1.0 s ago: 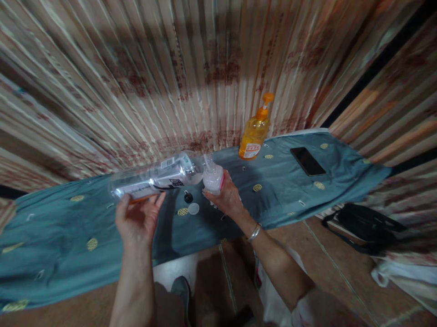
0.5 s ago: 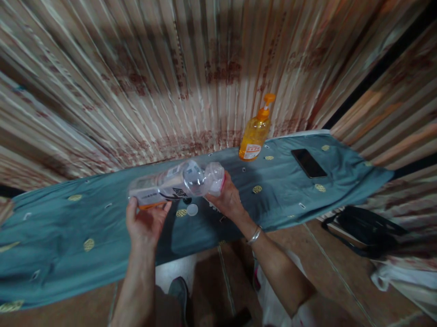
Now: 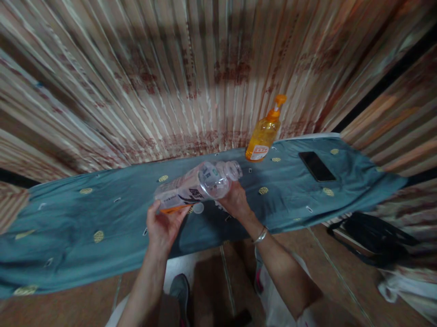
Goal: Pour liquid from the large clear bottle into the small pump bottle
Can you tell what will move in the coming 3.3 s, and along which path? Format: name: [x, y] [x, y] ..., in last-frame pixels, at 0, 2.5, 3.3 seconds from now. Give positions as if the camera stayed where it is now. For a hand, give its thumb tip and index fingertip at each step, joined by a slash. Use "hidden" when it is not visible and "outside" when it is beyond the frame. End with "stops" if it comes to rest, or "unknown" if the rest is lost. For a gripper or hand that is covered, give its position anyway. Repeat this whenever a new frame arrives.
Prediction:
large clear plastic bottle: [193, 186] hidden [155, 190]
white tissue: [221, 205] [221, 205] [233, 200]
right hand: [211, 190]/[219, 172] [212, 193]/[227, 171] [236, 191]/[235, 174]

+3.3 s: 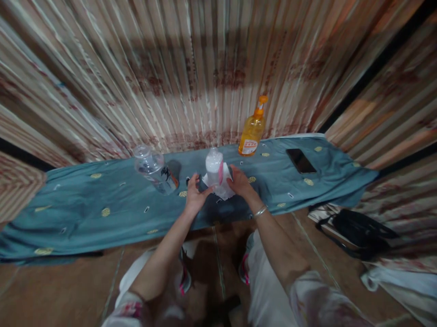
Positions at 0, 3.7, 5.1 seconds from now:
white tissue: [223, 185] [214, 183] [216, 152]
left hand: [214, 186]/[200, 174] [215, 174]/[211, 169] unknown
right hand: [228, 180]/[227, 166] [216, 156]/[212, 153] [209, 171]/[219, 150]

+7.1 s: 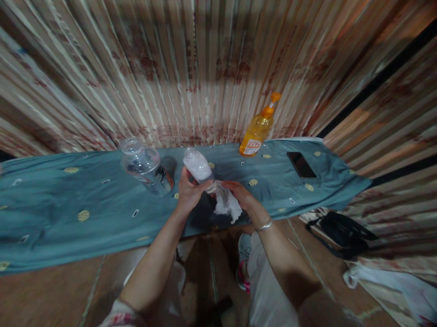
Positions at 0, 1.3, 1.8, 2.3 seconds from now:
small white bottle with pink label: [200, 170] [208, 182] [212, 180] [214, 180]
black pump cap: hidden [179, 180] [196, 150] [209, 159]
left hand: [213, 180]/[196, 169] [215, 194]/[205, 174] [218, 195]/[205, 174] [220, 190]/[209, 173]
right hand: [217, 179]/[212, 185] [179, 187]/[180, 185] [194, 151]/[198, 155] [212, 159]/[207, 159]

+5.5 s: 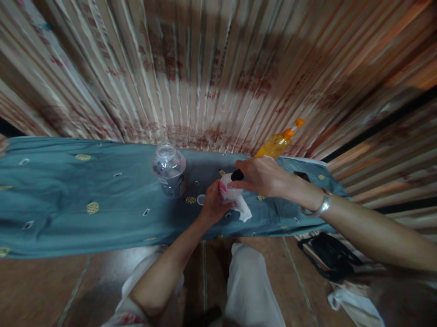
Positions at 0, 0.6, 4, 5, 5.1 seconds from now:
large clear plastic bottle: [170, 173] [170, 173] [170, 173] [190, 170] [193, 170]
small white bottle with pink label: [229, 189] [228, 190] [275, 169] stops
black pump cap: [237, 175] [236, 176] [289, 156] stops
translucent white bottle cap: [201, 200] [201, 200] hidden [216, 171] [217, 152]
left hand: [232, 202]/[223, 181] [231, 202]/[222, 181] [220, 207]/[213, 187] unknown
right hand: [231, 182]/[237, 175] [231, 180]/[236, 178] [250, 197]/[254, 187] [206, 177]/[213, 165] [211, 158]/[217, 144]

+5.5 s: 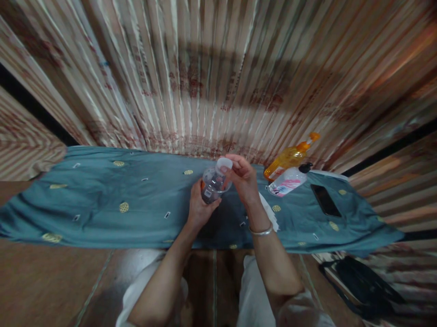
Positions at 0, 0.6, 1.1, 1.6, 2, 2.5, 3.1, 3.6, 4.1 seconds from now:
translucent white bottle cap: [224, 164] [224, 173] stops
right hand: [220, 169]/[224, 160] [228, 179]/[213, 170] [222, 176]/[225, 172] [224, 175]/[220, 171] [228, 176]/[222, 172] [220, 176]/[225, 174] [218, 176]/[222, 170] [225, 179]/[217, 171] [219, 176]/[220, 169]

